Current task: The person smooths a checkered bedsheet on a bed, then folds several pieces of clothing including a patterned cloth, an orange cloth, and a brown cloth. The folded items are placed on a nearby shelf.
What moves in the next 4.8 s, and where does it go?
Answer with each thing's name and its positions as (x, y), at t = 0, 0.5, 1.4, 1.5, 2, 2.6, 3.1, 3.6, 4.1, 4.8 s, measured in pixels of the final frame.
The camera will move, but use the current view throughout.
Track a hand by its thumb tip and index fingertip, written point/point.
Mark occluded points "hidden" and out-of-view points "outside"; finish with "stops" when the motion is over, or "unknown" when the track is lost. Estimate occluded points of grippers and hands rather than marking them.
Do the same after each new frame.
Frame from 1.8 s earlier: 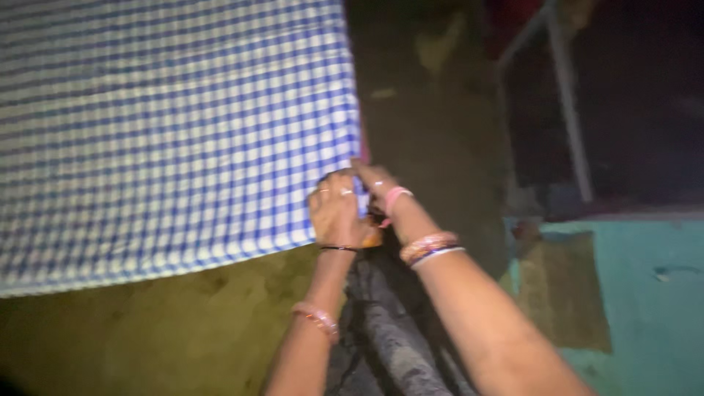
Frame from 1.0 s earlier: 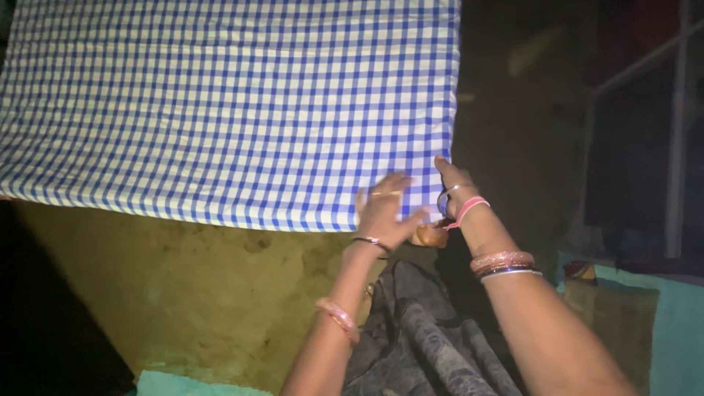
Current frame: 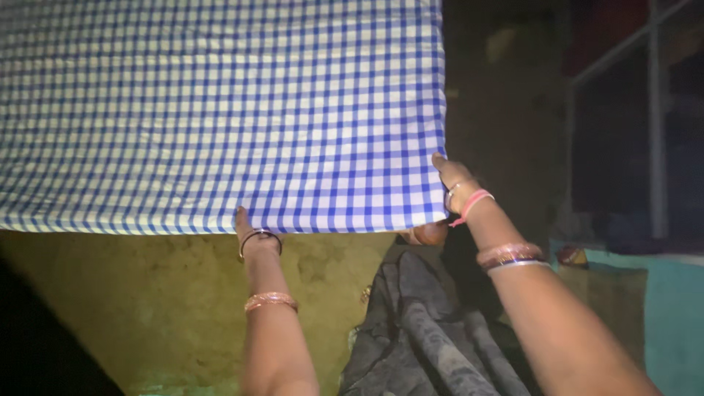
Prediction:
blue and white checkered bedsheet: (220, 68) (229, 73) (221, 72) (226, 72) (227, 75) (213, 71) (217, 69) (262, 70) (211, 40) (211, 40)
left hand: (240, 208)/(253, 209) (236, 208)/(254, 211) (238, 207)/(252, 204) (239, 208)/(253, 208) (245, 211)/(255, 213) (256, 220)/(237, 225) (427, 225)/(427, 174) (429, 228)/(431, 184) (453, 179)/(425, 146) outside
right hand: (433, 155)/(422, 164) (436, 157)/(428, 170) (444, 195)/(443, 190) (445, 193)/(442, 187) (446, 159)/(432, 166) (432, 180)/(444, 177) (433, 170)/(431, 173) (440, 184)/(445, 178) (495, 58)/(492, 48) outside

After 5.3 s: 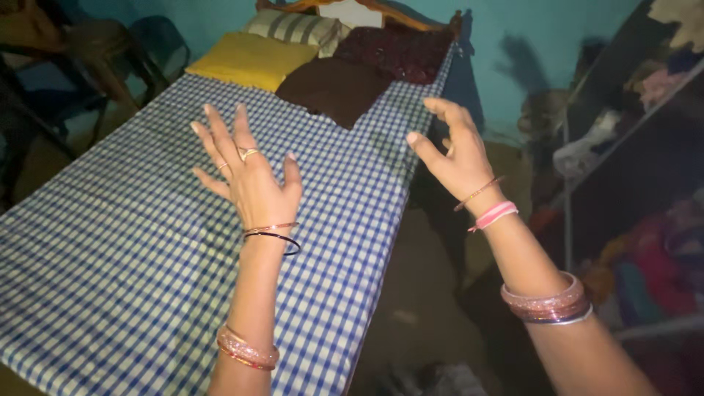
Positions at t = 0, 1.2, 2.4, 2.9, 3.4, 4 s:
blue and white checkered bedsheet: (215, 220) (215, 220) (215, 220) (215, 220) (215, 220) (377, 112)
left hand: (290, 160)/(239, 111) (361, 53)/(334, 17) outside outside outside (450, 33)/(450, 25)
right hand: (411, 140)/(429, 104) (467, 11)/outside outside outside (436, 15)/(436, 8) (456, 67)/(456, 68)

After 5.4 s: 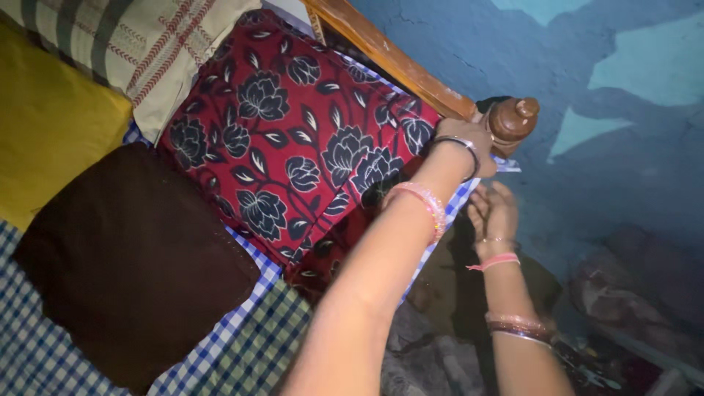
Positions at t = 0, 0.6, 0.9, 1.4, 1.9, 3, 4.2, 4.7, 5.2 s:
blue and white checkered bedsheet: (209, 358) (207, 352) (206, 348) (207, 353) (206, 356) (206, 349) outside stops
left hand: (485, 160)/(477, 133) (473, 160)/(473, 138) (484, 159)/(474, 142) (491, 158)/(475, 143) (485, 153)/(474, 137) (483, 149)/(466, 122) (370, 236)/(344, 200) (338, 222)/(323, 200) (328, 198)/(321, 197)
right hand: (491, 193)/(492, 185) (511, 168)/(528, 165) (489, 163)/(490, 151) (498, 158)/(500, 164) (488, 170)/(489, 153) (464, 184)/(463, 176) (408, 173)/(414, 143) (412, 145)/(405, 112) (415, 127)/(406, 108)

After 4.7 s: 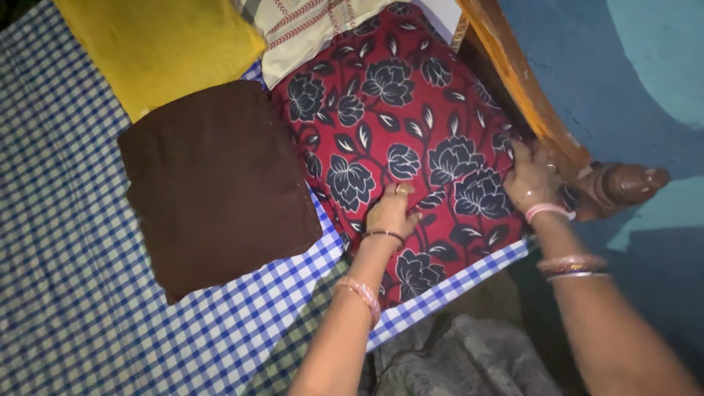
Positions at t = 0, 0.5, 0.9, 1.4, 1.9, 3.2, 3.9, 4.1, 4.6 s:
left hand: (418, 216)/(411, 191) (417, 191)/(409, 188) (376, 244)/(364, 228) (364, 227)/(359, 225) (365, 229)/(357, 222) (430, 175)/(407, 132) (408, 65)/(380, 31) (405, 44)/(379, 17) (422, 27)/(406, 16)
right hand: (510, 174)/(516, 141) (527, 157)/(527, 137) (480, 187)/(488, 158) (479, 187)/(489, 157) (480, 184)/(485, 172) (457, 152)/(473, 119) (470, 145)/(478, 131) (470, 145)/(478, 132) (470, 142)/(483, 127)

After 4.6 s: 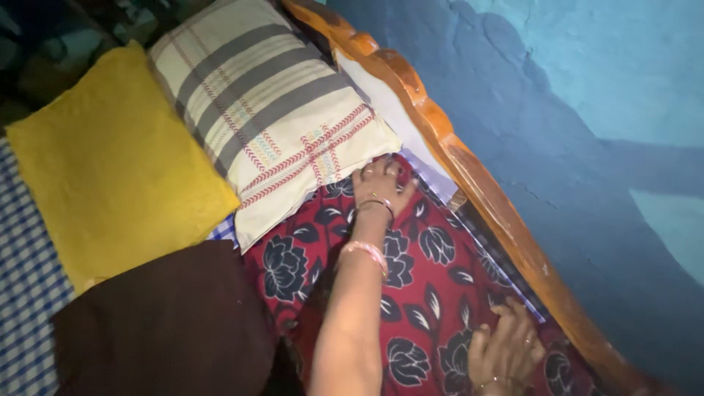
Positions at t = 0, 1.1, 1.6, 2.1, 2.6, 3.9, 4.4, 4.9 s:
left hand: (416, 183)/(396, 164) (341, 283)/(307, 256) (347, 282)/(309, 255) outside/(393, 350) outside outside outside outside
right hand: (485, 326)/(499, 308) (482, 324)/(499, 306) (484, 318)/(497, 307) (490, 323)/(498, 311) outside outside outside/(426, 387) outside/(449, 393)

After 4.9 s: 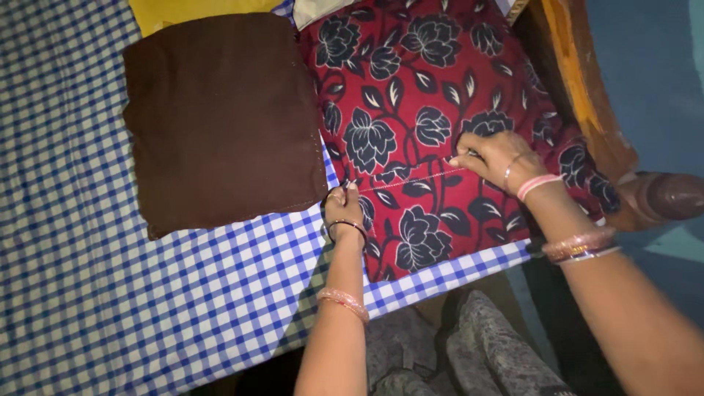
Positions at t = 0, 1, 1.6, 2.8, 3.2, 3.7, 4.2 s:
left hand: (352, 184)/(351, 198) (355, 183)/(346, 181) (475, 227)/(456, 183) (474, 213)/(467, 167) (470, 167)/(458, 122) (416, 39)/(399, 3) (479, 169)/(477, 133)
right hand: (453, 162)/(466, 154) (573, 125)/(571, 114) (539, 141)/(550, 122) (478, 136)/(491, 100) (504, 99)/(521, 76) (505, 102)/(525, 79) (506, 104)/(525, 81)

